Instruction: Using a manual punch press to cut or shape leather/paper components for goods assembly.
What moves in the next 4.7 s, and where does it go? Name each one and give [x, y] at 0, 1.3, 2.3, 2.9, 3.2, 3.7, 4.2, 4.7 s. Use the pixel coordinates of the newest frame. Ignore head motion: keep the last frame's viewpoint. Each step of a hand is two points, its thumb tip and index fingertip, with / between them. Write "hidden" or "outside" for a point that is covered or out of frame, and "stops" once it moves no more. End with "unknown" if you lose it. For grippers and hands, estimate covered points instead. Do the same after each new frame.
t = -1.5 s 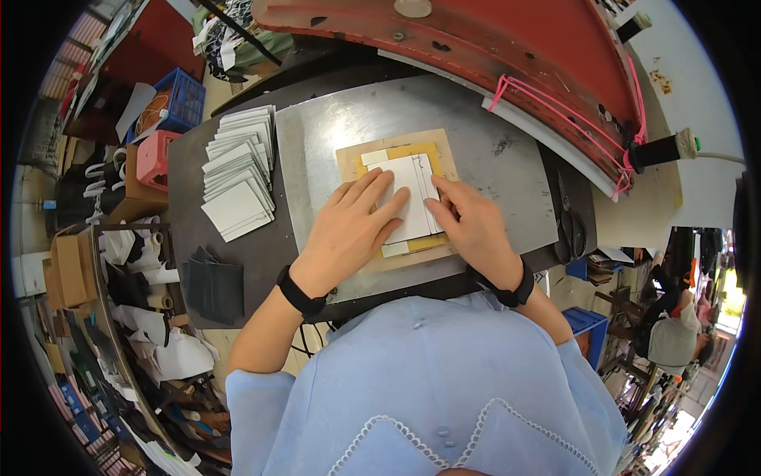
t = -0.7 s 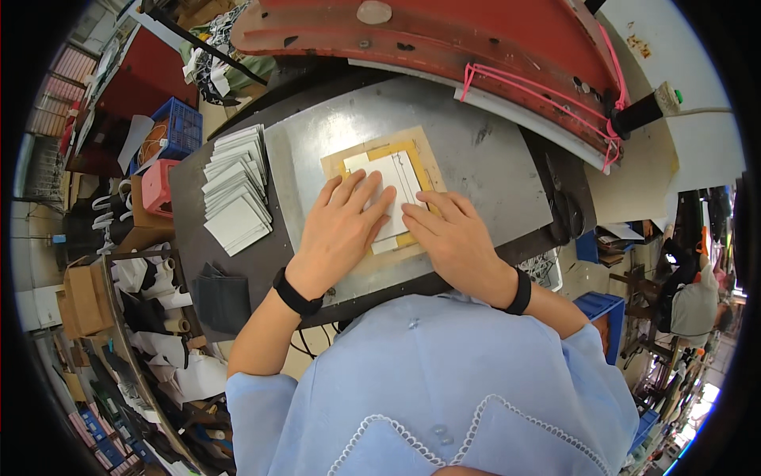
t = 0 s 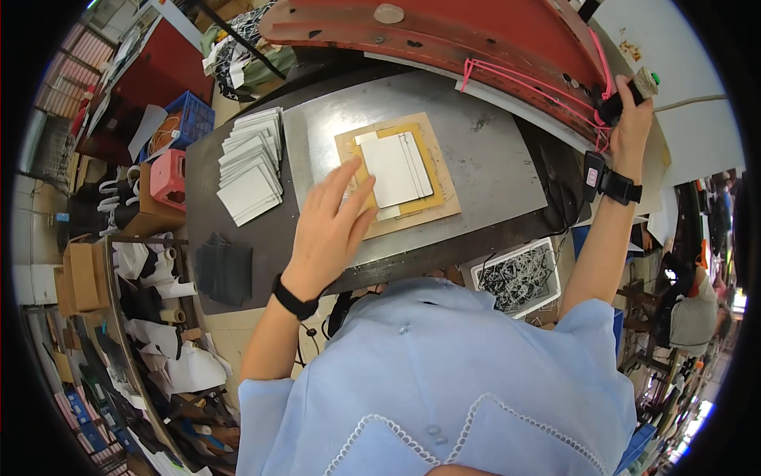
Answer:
red punch press swing head: [499, 42] [408, 118] [423, 129] [480, 67] [490, 33] [469, 23] stops
black leather panel with white backing: [396, 169] hidden hidden [394, 170] [396, 167] [363, 142] [249, 226] [223, 266]
thin leather trim strip: hidden hidden hidden hidden hidden [395, 204] [400, 165] [453, 119]
left hand: [371, 212]/[373, 183] [248, 330]/[301, 236] [348, 386]/[356, 245] [414, 219]/[412, 185] [400, 198]/[393, 181] [332, 158]/[327, 146] [218, 248]/[230, 239] [214, 284]/[210, 279]
right hand: [617, 75]/[628, 72] [659, 118]/[625, 84] [662, 112]/[626, 85] [664, 172]/[618, 128] [613, 140]/[643, 128] [413, 178]/[412, 171] [412, 190]/[413, 184] [481, 134]/[473, 121]

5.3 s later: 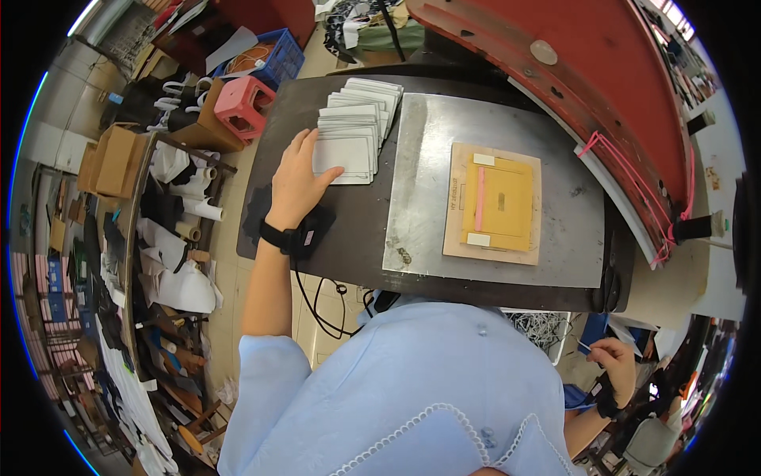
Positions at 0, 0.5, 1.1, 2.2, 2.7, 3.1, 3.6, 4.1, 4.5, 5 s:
black leather panel with white backing: [342, 159] [339, 148] [503, 206] [499, 202] [499, 201] [501, 200] [500, 201] [501, 200] [504, 197] [508, 196]
left hand: [333, 164]/[317, 133] [311, 160]/[307, 155] [460, 217]/[458, 199] [470, 231]/[480, 197] [471, 218]/[479, 186] [471, 217]/[480, 180] [472, 227]/[480, 181] [476, 228]/[490, 192] [476, 227]/[494, 198] [476, 225]/[496, 201]
right hand: [595, 356]/[593, 351] [578, 312]/[577, 294] [522, 217]/[519, 207] [514, 218]/[521, 198] [512, 217]/[521, 196] [513, 215]/[523, 193] [512, 214]/[522, 193] [511, 218]/[522, 193] [510, 217]/[521, 191] [514, 220]/[518, 204]

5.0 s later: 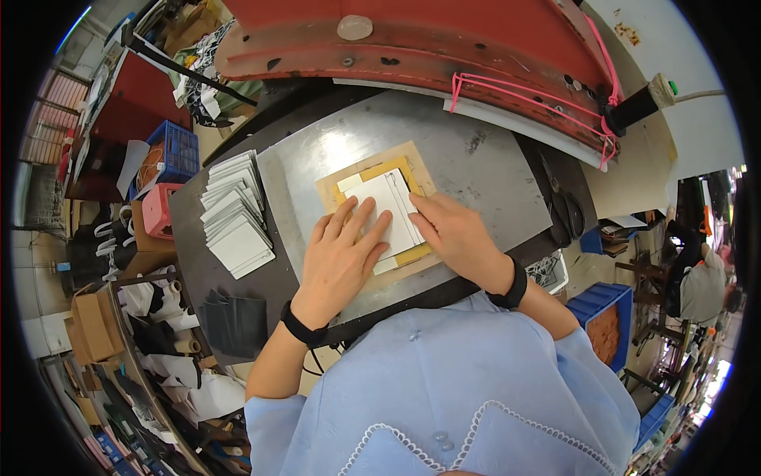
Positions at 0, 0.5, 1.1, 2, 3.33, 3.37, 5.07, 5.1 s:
red punch press swing head: [464, 42] [464, 42] [464, 42] [468, 99] [380, 182] [381, 181] [474, 32] [474, 32]
black leather panel with white backing: [384, 214] [385, 218] [396, 232] [379, 268] hidden hidden [390, 195] [390, 203]
left hand: [381, 247]/[387, 214] [381, 244]/[387, 213] [372, 242]/[372, 208] [465, 355]/[479, 330] [269, 443]/[293, 377] [263, 458]/[289, 380] [357, 227]/[328, 202] [362, 229]/[334, 203]
right hand: [416, 221]/[413, 201] [417, 231]/[407, 207] [607, 125]/[643, 110] [667, 228]/[662, 181] [666, 183]/[624, 152] [669, 183]/[625, 146] [429, 189]/[417, 181] [433, 187]/[419, 182]

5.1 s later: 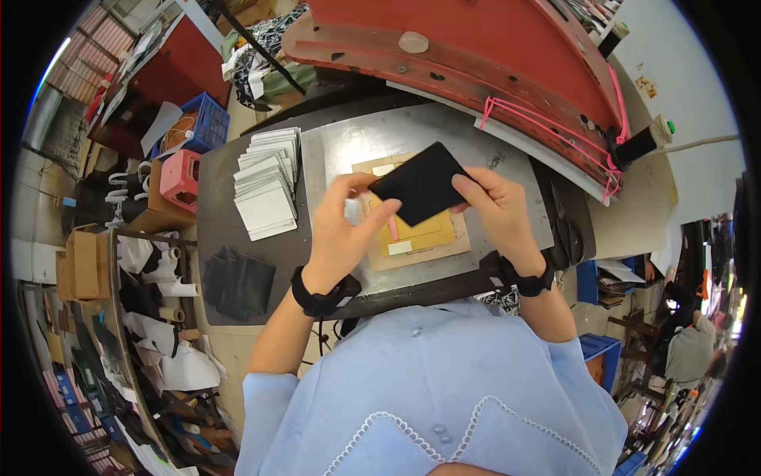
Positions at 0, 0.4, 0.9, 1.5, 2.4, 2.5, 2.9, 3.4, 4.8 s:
black leather panel with white backing: [420, 184] [415, 215] [367, 189] [255, 282] stops
black leather panel with white backing: [265, 212] [265, 212] [265, 212] [265, 212] [357, 238] [394, 240] [415, 206] [412, 206] [409, 206]
thin leather trim strip: hidden [445, 199] [441, 305] [553, 292] hidden hidden hidden hidden hidden
left hand: [388, 207]/[369, 180] [406, 219]/[398, 195] [343, 208]/[337, 180] [252, 248]/[234, 228] [336, 237]/[331, 231] [378, 240]/[370, 231] [379, 230]/[376, 204] [393, 237]/[390, 203] [396, 235]/[402, 205]
right hand: [457, 181]/[445, 177] [461, 207]/[455, 187] [466, 283]/[461, 273] [564, 293]/[568, 274] [421, 256]/[411, 246] [421, 246]/[414, 241] [436, 208]/[438, 186] stops

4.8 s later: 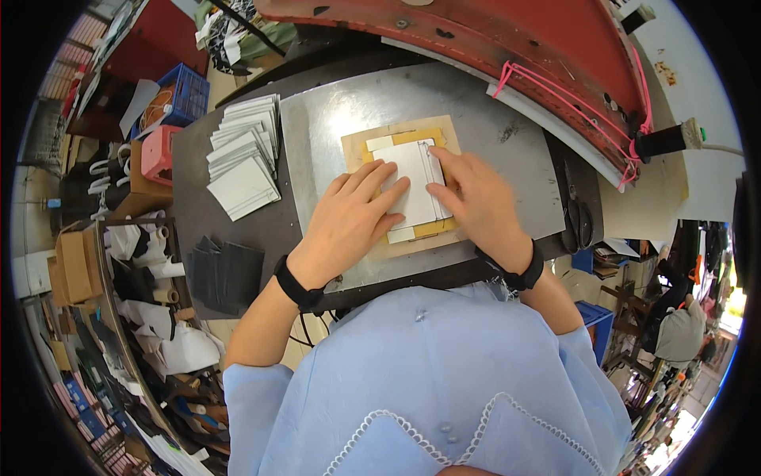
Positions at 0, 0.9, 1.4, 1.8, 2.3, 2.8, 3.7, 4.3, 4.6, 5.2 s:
red punch press swing head: [529, 45] [529, 45] [535, 37] [535, 60] [505, 130] [432, 169] [452, 156] [531, 104] [527, 49] [533, 28]
left hand: [395, 218]/[403, 184] [400, 216]/[410, 177] [375, 272]/[375, 250] [443, 311]/[455, 292] [510, 419]/[533, 316] [231, 421]/[271, 352] [292, 475]/[317, 345] [446, 297]/[459, 260] [417, 223]/[415, 193] [405, 215]/[417, 189]
right hand: [437, 189]/[439, 159] [491, 197]/[491, 163] [656, 112]/[665, 110] [633, 196]/[658, 170] [700, 174]/[693, 143] [692, 214]/[666, 185] [703, 196]/[672, 146] [669, 291]/[636, 206] [684, 192]/[674, 158] [438, 222]/[432, 192]

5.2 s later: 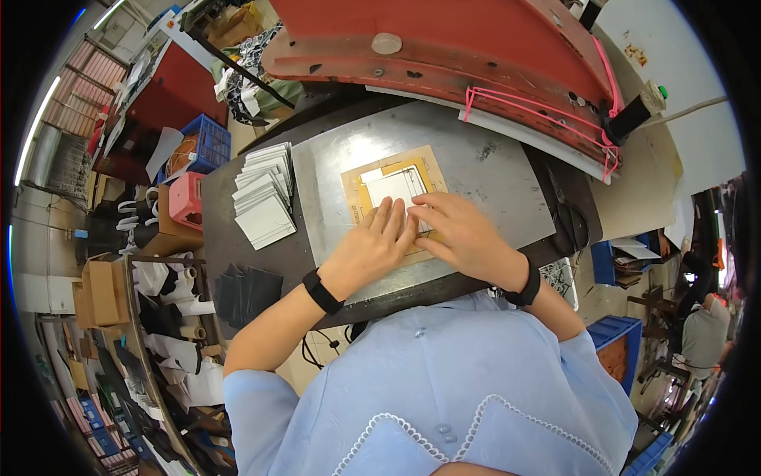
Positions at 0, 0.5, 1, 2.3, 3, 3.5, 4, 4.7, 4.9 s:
black leather panel with white backing: [401, 201] [413, 175] [409, 230] [267, 294] stops
black leather panel with white backing: [265, 221] [265, 221] [265, 221] [269, 221] [405, 236] [407, 207] stops
left hand: [401, 237]/[407, 212] [360, 206]/[339, 174] [383, 226]/[402, 209] [271, 234]/[256, 207] [376, 248]/[369, 241] [385, 240]/[379, 206] [388, 240]/[380, 206] [386, 234]/[380, 208] [388, 233]/[386, 203]
right hand: [426, 237]/[416, 211] [445, 172]/[433, 156] [439, 223]/[424, 208] [513, 259]/[510, 233] [430, 232]/[424, 221] [427, 204]/[428, 185] stops

